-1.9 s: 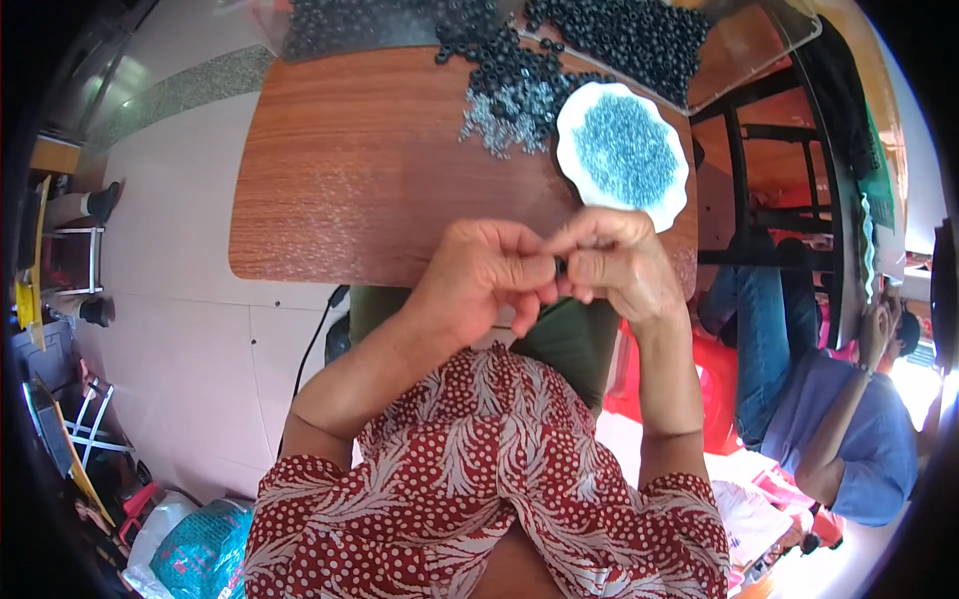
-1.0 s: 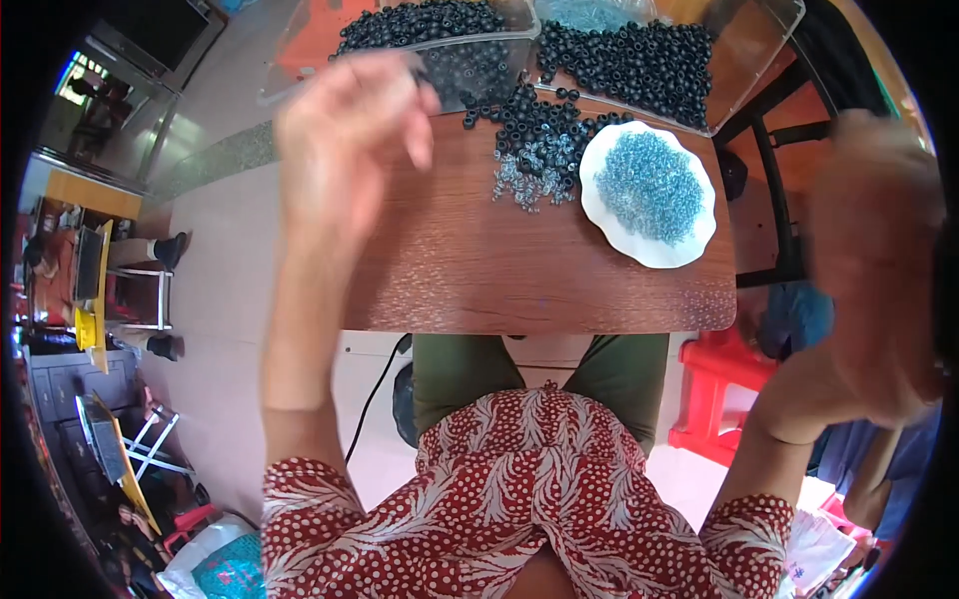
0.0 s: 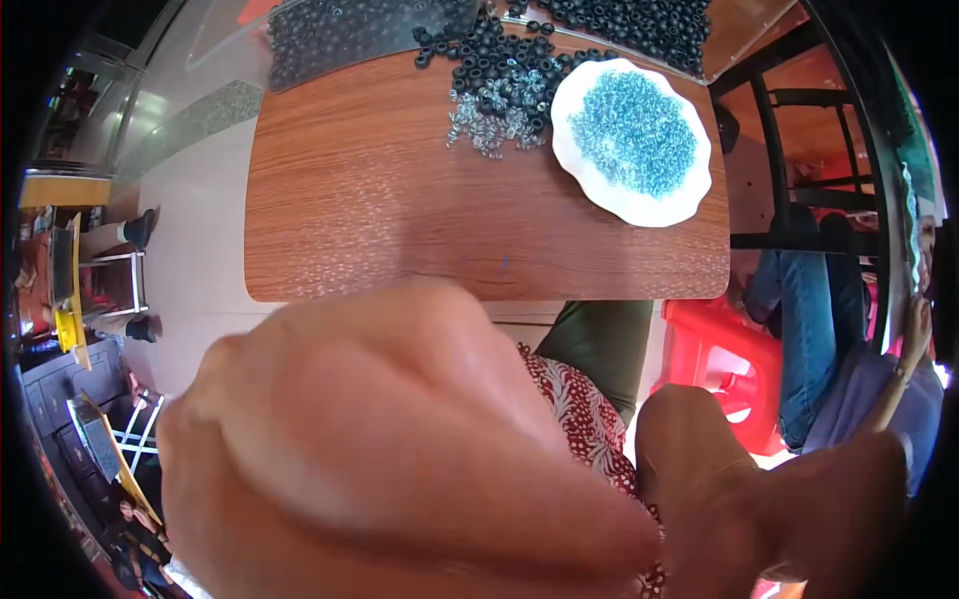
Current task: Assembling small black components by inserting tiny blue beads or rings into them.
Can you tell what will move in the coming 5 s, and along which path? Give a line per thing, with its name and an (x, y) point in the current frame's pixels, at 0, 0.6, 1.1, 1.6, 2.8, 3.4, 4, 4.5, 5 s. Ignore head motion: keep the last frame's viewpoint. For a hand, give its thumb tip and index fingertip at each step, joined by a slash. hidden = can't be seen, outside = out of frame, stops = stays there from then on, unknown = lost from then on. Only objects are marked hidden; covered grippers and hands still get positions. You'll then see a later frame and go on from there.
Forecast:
round black plastic bead: hidden hidden hidden hidden (417, 137) (427, 170) (410, 175) (416, 175) (476, 178)
tiny translucent blue ring: hidden hidden hidden hidden hidden hidden (472, 148) (467, 156) (484, 180)
left hand: (629, 450)/(654, 418) (481, 196)/(493, 174) (442, 182)/(441, 164) (470, 147)/(458, 130) (406, 128)/(418, 133) (410, 163)/(433, 161) (396, 168)/(415, 167) (400, 170)/(419, 166) (464, 178)/(477, 169)
right hand: (191, 213)/(319, 196) (710, 437)/(735, 420) (698, 345)/(724, 342) (560, 215)/(549, 205) (491, 143)/(475, 143) (493, 154)/(479, 148) (491, 151)/(485, 144) (488, 157)/(483, 152) (499, 190)/(500, 173)

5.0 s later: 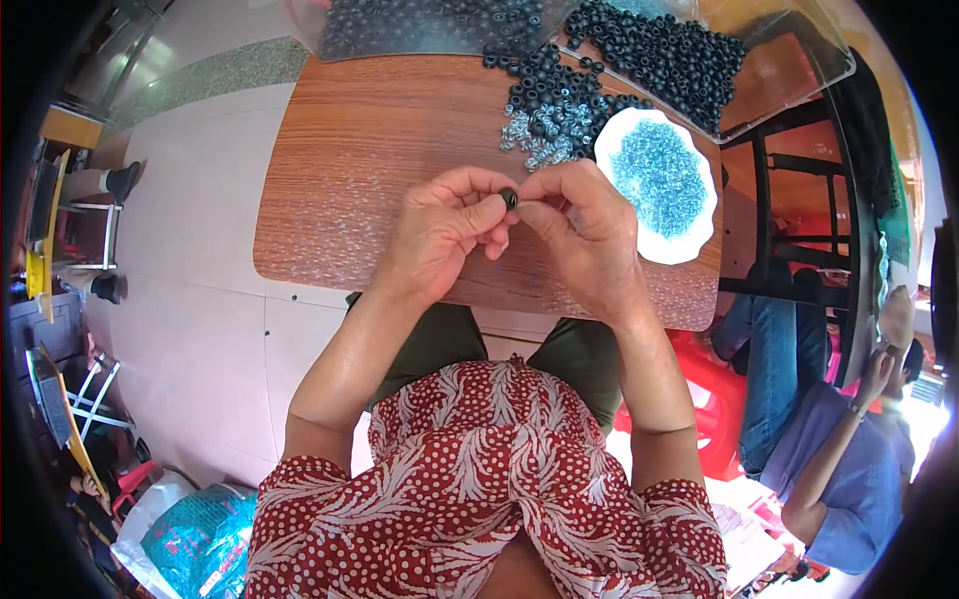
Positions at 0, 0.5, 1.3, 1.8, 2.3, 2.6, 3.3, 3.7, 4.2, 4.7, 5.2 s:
round black plastic bead: (508, 198) (530, 228) (541, 220) (540, 204) (536, 197) (537, 191) (549, 213) (567, 235) (576, 243) (576, 248) (577, 240)
small black plastic cap: hidden hidden hidden hidden hidden hidden (575, 217) (582, 242) (590, 250) (588, 251) (591, 243)
left hand: (499, 196)/(509, 189) (525, 231)/(536, 222) (539, 224)/(547, 213) (532, 200)/(543, 200) (530, 192)/(538, 195) (529, 189)/(540, 188) (539, 211)/(551, 204) (557, 234)/(566, 223) (567, 242)/(575, 230) (573, 249)/(578, 238) (570, 237)/(578, 230)
right hand: (530, 212)/(536, 197) (546, 230)/(555, 222) (556, 234)/(566, 227) (585, 177)/(587, 172) (599, 86)/(604, 78) (604, 79)/(602, 75) (579, 224)/(585, 202) (584, 258)/(595, 236) (592, 258)/(598, 243) (595, 258)/(598, 249) (600, 242)/(594, 233)

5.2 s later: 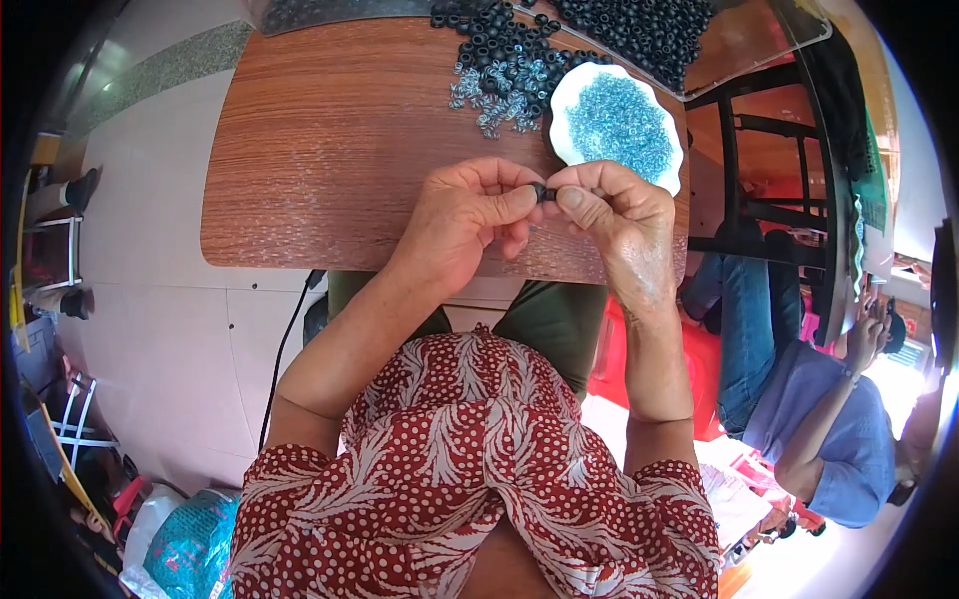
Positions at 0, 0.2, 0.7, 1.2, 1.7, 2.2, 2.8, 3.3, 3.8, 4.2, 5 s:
round black plastic bead: (536, 192) (538, 194) (541, 203) (549, 222) (531, 225) hidden hidden hidden hidden hidden hidden
small black plastic cap: (551, 193) (550, 194) (552, 206) (555, 222) hidden hidden hidden hidden hidden hidden hidden
round black plastic bead: hidden hidden hidden hidden hidden hidden hidden hidden (404, 88) (402, 88) (487, 149)
left hand: (529, 189)/(537, 182) (526, 188)/(537, 186) (531, 199)/(540, 195) (538, 213)/(546, 215) (525, 213)/(532, 213) outside (427, 39)/(437, 31) (409, 47)/(400, 38) (404, 100)/(396, 81) (416, 94)/(405, 92) (477, 151)/(489, 131)
right hand: (561, 192)/(554, 183) (561, 191)/(555, 184) (557, 199)/(549, 180) (561, 218)/(537, 206) (540, 224)/(522, 200) (559, 115)/(554, 104) (531, 77)/(525, 69) (508, 77)/(504, 66) (474, 68)/(465, 64) (463, 62)/(457, 53) (508, 158)/(515, 148)

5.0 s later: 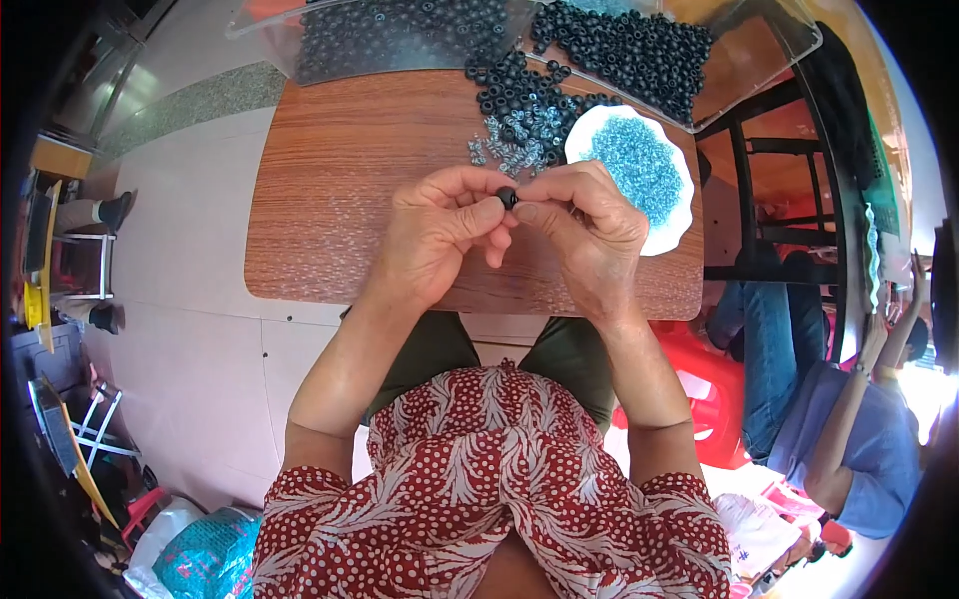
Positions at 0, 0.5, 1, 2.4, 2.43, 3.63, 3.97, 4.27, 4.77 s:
round black plastic bead: (506, 198) (533, 221) (543, 227) (532, 173) (531, 173) (524, 179) (537, 208) (543, 221) (553, 233)
small black plastic cap: hidden hidden hidden hidden hidden hidden (560, 201) (564, 220) (564, 233)
left hand: (498, 200)/(508, 181) (518, 219)/(535, 208) (531, 222)/(549, 219) (521, 167)/(535, 172) (521, 167)/(534, 171) (508, 178)/(520, 167) (522, 205)/(535, 194) (528, 220)/(540, 210) (543, 232)/(553, 222)
right hand: (525, 206)/(530, 197) (541, 242)/(555, 220) (552, 241)/(555, 213) (563, 44)/(555, 34) (563, 45)/(557, 35) (548, 201)/(548, 185) (565, 213)/(570, 190) (569, 228)/(573, 207) (573, 229)/(574, 227)

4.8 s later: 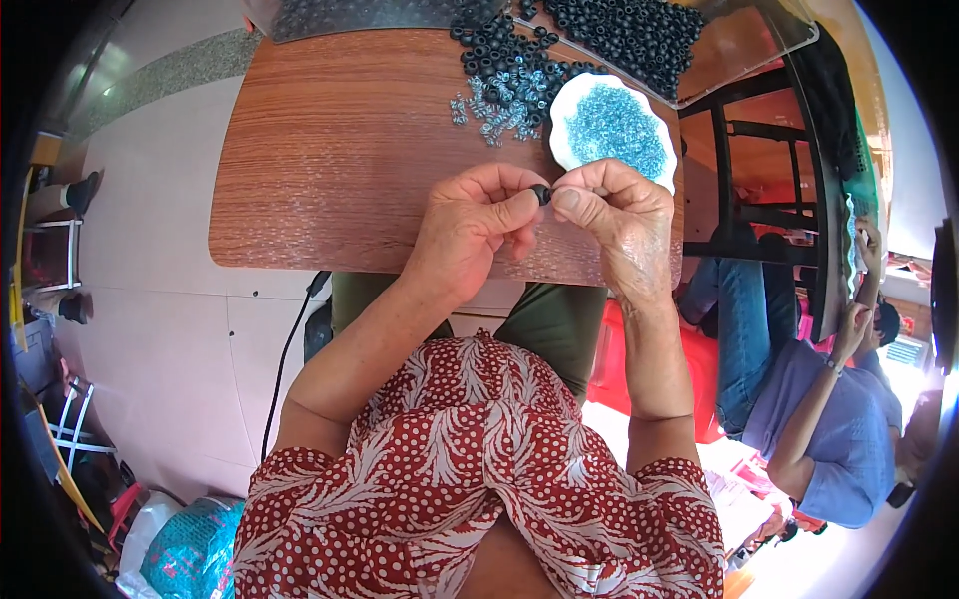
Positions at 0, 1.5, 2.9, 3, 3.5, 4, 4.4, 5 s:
round black plastic bead: (539, 195) (542, 209) (548, 225) (551, 231) (551, 269) hidden hidden hidden
small black plastic cap: (551, 195) (554, 209) (559, 226) (560, 234) hidden hidden hidden hidden
left hand: (530, 193)/(538, 184) (530, 201)/(538, 198) (541, 217)/(547, 218) (543, 224)/(549, 226) (544, 256)/(545, 260) outside outside (477, 47)/(480, 44)
right hand: (561, 190)/(562, 189) (559, 210)/(562, 197) (560, 234)/(552, 200) (561, 240)/(550, 207) (551, 282)/(546, 251) (545, 149)/(537, 133) (521, 60)/(516, 49) (517, 68)/(513, 61)

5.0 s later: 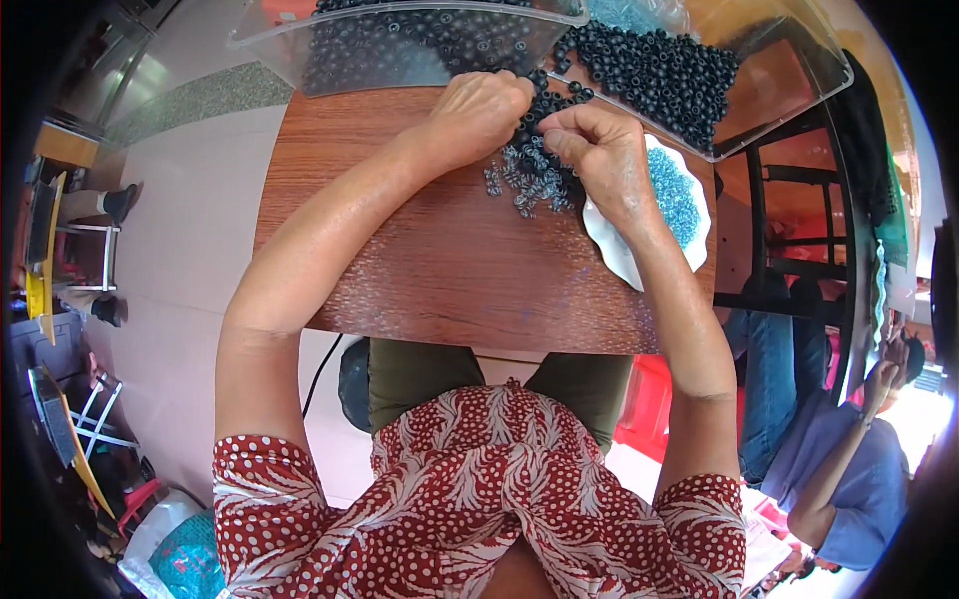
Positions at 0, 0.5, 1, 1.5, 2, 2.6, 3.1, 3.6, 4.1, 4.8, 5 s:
round black plastic bead: hidden (490, 166) (497, 208) (517, 275) (485, 252) (469, 241) (481, 249) (519, 266) (541, 281) (532, 237) (532, 239)
tiny translucent blue ring: hidden hidden hidden hidden hidden (506, 228) (520, 249) hidden hidden hidden hidden
left hand: (509, 108)/(511, 104) (480, 156)/(499, 156) (479, 196)/(493, 200) (508, 269)/(518, 263) (475, 249)/(486, 244) (459, 239)/(473, 234) (472, 248)/(488, 241) (510, 264)/(521, 252) (533, 280)/(544, 271) (523, 232)/(532, 233) (524, 236)/(532, 237)
right hand: (549, 134)/(545, 126) (526, 185)/(519, 166) (517, 222)/(508, 197) (527, 283)/(522, 261) (539, 222)/(539, 207) (518, 233)/(523, 225) (532, 259)/(535, 249) (538, 278)/(539, 273) (548, 292)/(556, 270) (616, 84)/(612, 73) (605, 48)/(589, 29)

